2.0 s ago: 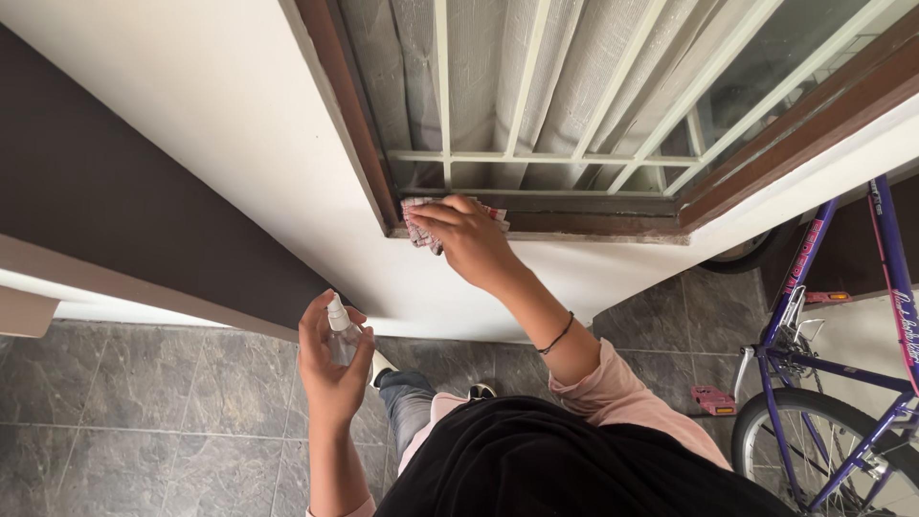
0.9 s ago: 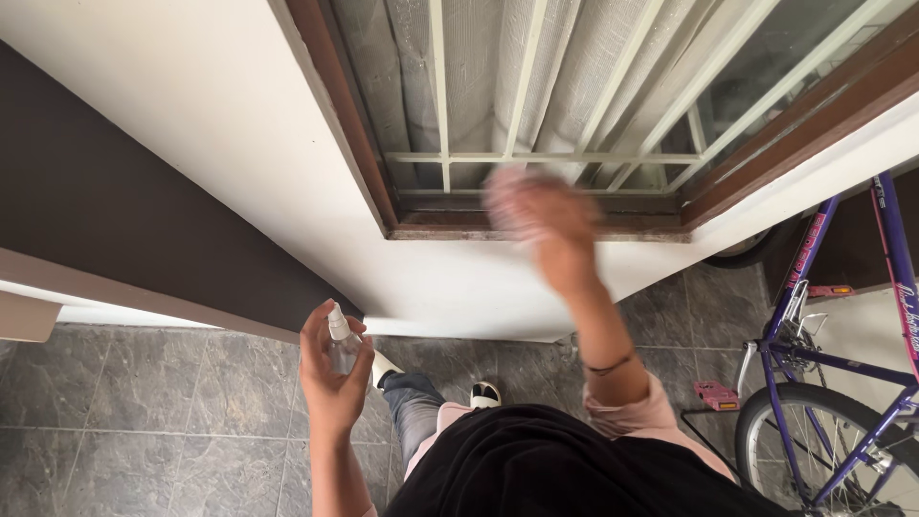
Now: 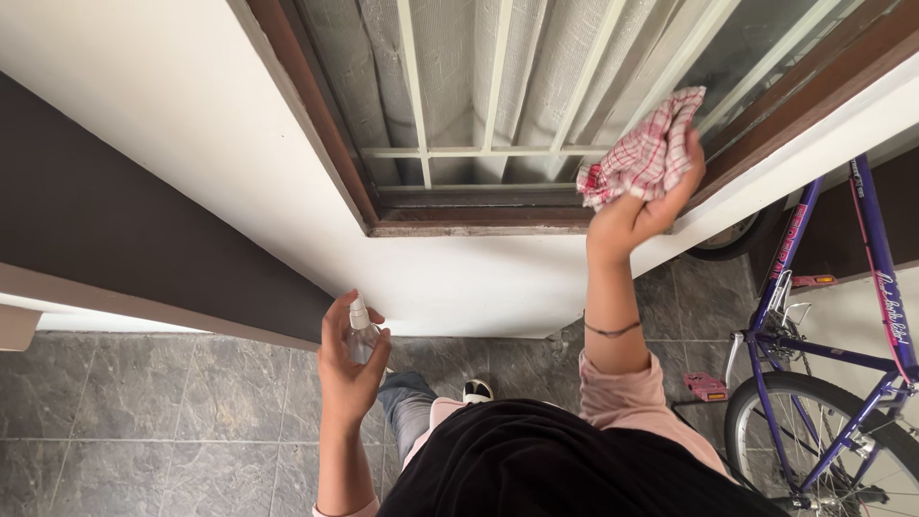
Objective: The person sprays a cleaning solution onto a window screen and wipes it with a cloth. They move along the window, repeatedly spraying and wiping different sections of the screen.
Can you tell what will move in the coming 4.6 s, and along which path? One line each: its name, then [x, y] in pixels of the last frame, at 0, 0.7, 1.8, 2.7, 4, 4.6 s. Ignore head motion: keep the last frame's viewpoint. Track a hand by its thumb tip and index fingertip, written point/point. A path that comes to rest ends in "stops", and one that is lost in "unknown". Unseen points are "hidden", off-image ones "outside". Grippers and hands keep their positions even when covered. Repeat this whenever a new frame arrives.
small clear spray bottle: [362, 332] [360, 329] [412, 293] [448, 241] [481, 272] [468, 271]
red and white checked cloth: [642, 155] [570, 180] [638, 193] [579, 184] [529, 174] [522, 177]
left hand: [385, 332]/[354, 292] [384, 330]/[353, 288] [437, 292]/[410, 250] [474, 245]/[450, 189] [495, 271]/[494, 226] [477, 267]/[475, 221]
right hand: [644, 166]/[680, 136] [572, 195]/[580, 166] [653, 203]/[657, 174] [588, 199]/[573, 175] [525, 183]/[493, 157] [513, 192]/[488, 148]

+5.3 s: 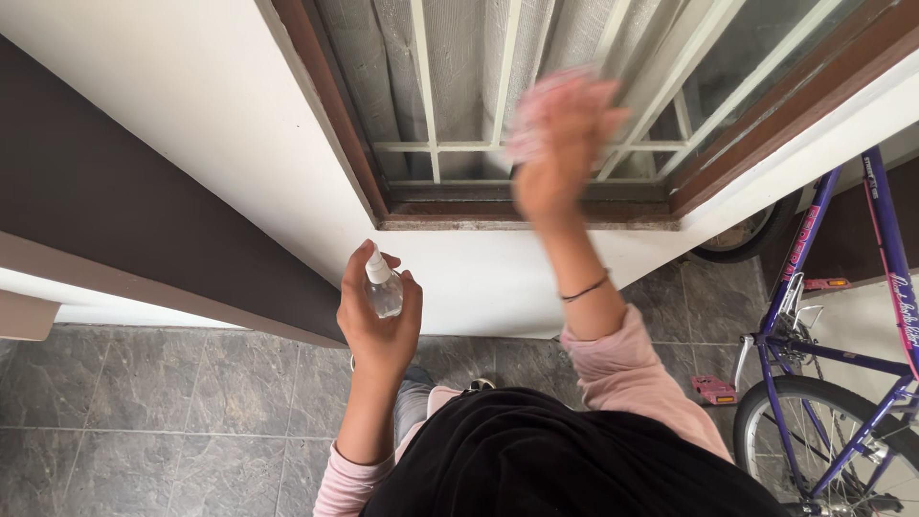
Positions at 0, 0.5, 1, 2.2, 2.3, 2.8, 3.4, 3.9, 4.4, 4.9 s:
small clear spray bottle: [383, 287] [384, 290] [396, 291] [391, 294] [388, 298] [391, 308] [387, 307] [373, 311] [389, 310] [390, 303]
red and white checked cloth: [554, 115] [634, 140] [567, 170] [442, 132] [415, 166] [675, 132] [427, 122] [486, 202] [751, 82] [659, 156]
left hand: [407, 273]/[366, 243] [408, 282]/[369, 249] [420, 284]/[387, 249] [413, 290]/[381, 254] [412, 292]/[379, 258] [412, 304]/[383, 268] [409, 303]/[381, 265] [396, 305]/[365, 270] [408, 308]/[382, 270] [410, 300]/[384, 262]
right hand: [544, 122]/[544, 89] [625, 146]/[667, 114] [558, 163]/[579, 142] [433, 138]/[434, 121] [414, 174]/[404, 158] [668, 164]/[706, 112] [428, 138]/[406, 114] [506, 223]/[472, 198] [742, 105]/[782, 49] [660, 171]/[672, 132]

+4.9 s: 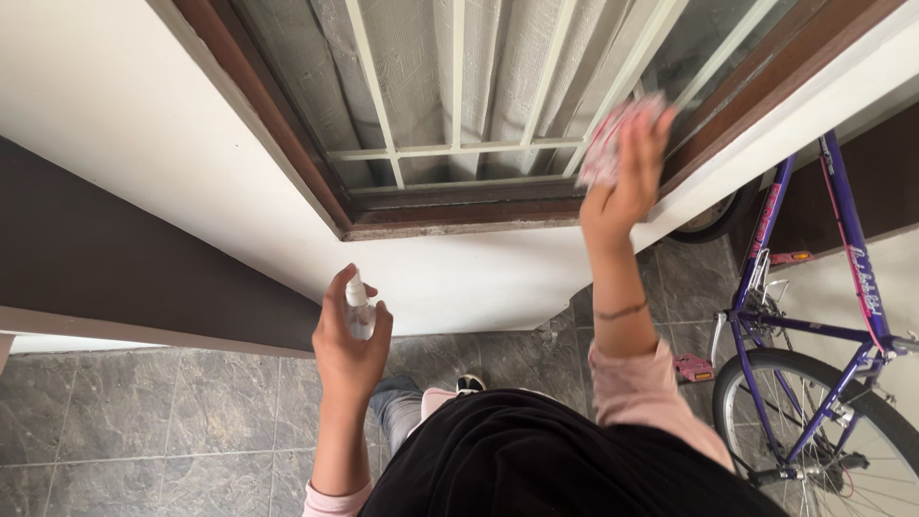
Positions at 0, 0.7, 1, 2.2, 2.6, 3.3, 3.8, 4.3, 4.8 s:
small clear spray bottle: [359, 309] [354, 315] [349, 318] [323, 334] [316, 338] [318, 344] [326, 339] [330, 344] [302, 358]
red and white checked cloth: [617, 141] [523, 179] [620, 110] [436, 212] [421, 212] [384, 217] [638, 160] [527, 166] [386, 221]
left hand: [380, 303]/[349, 268] [374, 309]/[339, 273] [372, 311]/[336, 276] [346, 330]/[304, 298] [339, 331]/[298, 300] [341, 339]/[300, 307] [351, 334]/[312, 301] [352, 340]/[316, 306] [326, 351]/[285, 322]
right hand: [619, 155]/[628, 116] [522, 183]/[534, 163] [584, 132]/[611, 96] [423, 225]/[400, 213] [434, 219]/[415, 204] [392, 222]/[356, 203] [640, 156]/[681, 132] [527, 166]/[537, 146] [394, 229]/[364, 212]

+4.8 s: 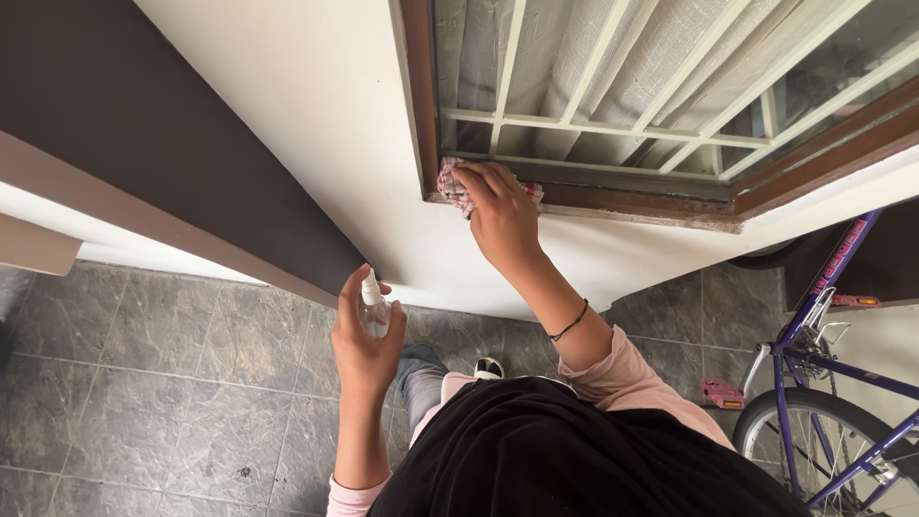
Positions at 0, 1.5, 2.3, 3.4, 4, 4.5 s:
small clear spray bottle: [373, 306] [436, 292] [502, 310] [513, 314] [498, 278] [530, 214]
red and white checked cloth: [477, 187] [692, 173] [557, 281] [536, 258] [880, 155] [792, 168]
left hand: [396, 304]/[364, 267] [456, 294]/[437, 252] [509, 286]/[533, 248] [532, 315]/[528, 271] [525, 293]/[510, 229] [566, 225]/[555, 171]
right hand: [482, 196]/[458, 173] [695, 176]/[738, 167] [581, 251]/[571, 228] [539, 286]/[547, 247] [847, 147]/outside [747, 168]/[798, 162]

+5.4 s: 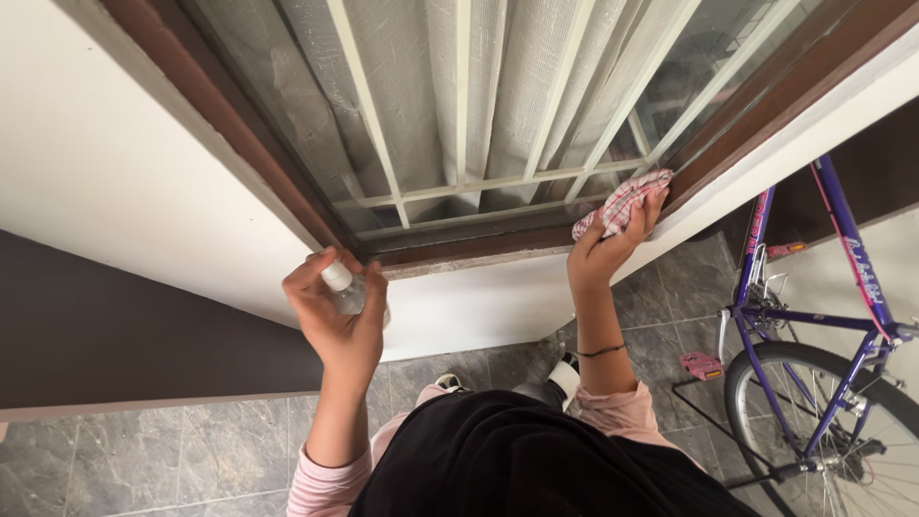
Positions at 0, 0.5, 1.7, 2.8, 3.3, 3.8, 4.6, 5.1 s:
small clear spray bottle: [346, 290] [356, 298] [314, 309] [276, 322] [294, 311] [292, 310] [309, 298] [324, 297]
red and white checked cloth: [625, 204] [632, 193] [595, 149] [555, 98] [412, 229] [432, 220] [515, 213] [474, 223]
left hand: [379, 269]/[329, 251] [385, 277]/[343, 260] [342, 287]/[280, 265] [302, 297]/[235, 281] [323, 292]/[259, 270] [319, 291]/[256, 267] [340, 283]/[287, 255] [356, 284]/[312, 258]
right hand: [606, 213]/[639, 199] [613, 200]/[654, 182] [557, 169]/[596, 145] [514, 114]/[532, 72] [391, 254]/[372, 245] [403, 237]/[389, 229] [483, 216]/[482, 207] [457, 239]/[436, 225]

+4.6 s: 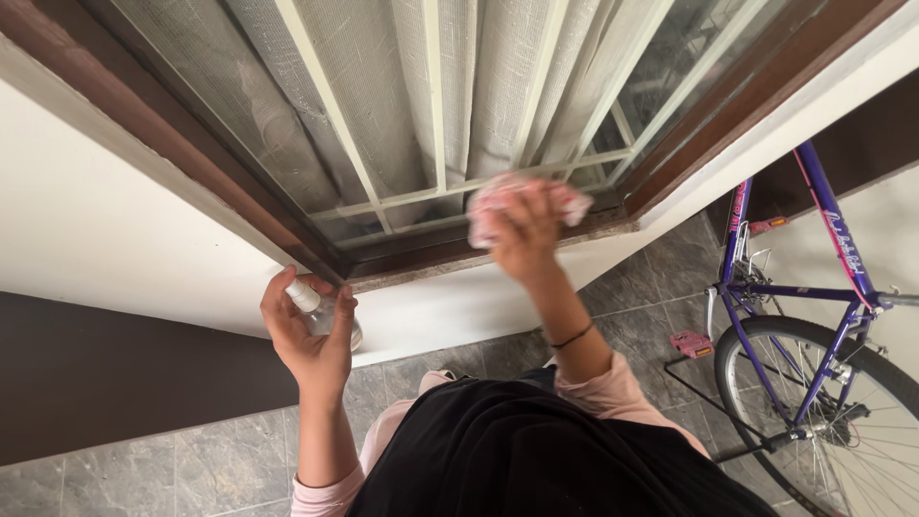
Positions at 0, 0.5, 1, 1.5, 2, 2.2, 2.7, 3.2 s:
small clear spray bottle: [319, 310] [334, 308] [344, 304] [334, 297] [342, 306] [344, 310] [359, 322] [322, 331]
red and white checked cloth: [520, 208] [479, 222] [489, 227] [490, 226] [490, 226] [491, 226] [490, 225] [521, 208]
left hand: [349, 293]/[293, 268] [365, 293]/[320, 270] [375, 283]/[325, 267] [367, 273]/[312, 253] [371, 280]/[324, 270] [373, 284]/[326, 273] [389, 296]/[361, 289] [354, 307]/[308, 292]
right hand: [486, 214]/[487, 204] [462, 239]/[441, 226] [471, 246]/[448, 235] [473, 244]/[449, 233] [474, 243]/[450, 232] [474, 243]/[450, 233] [474, 242]/[451, 232] [498, 215]/[489, 197]

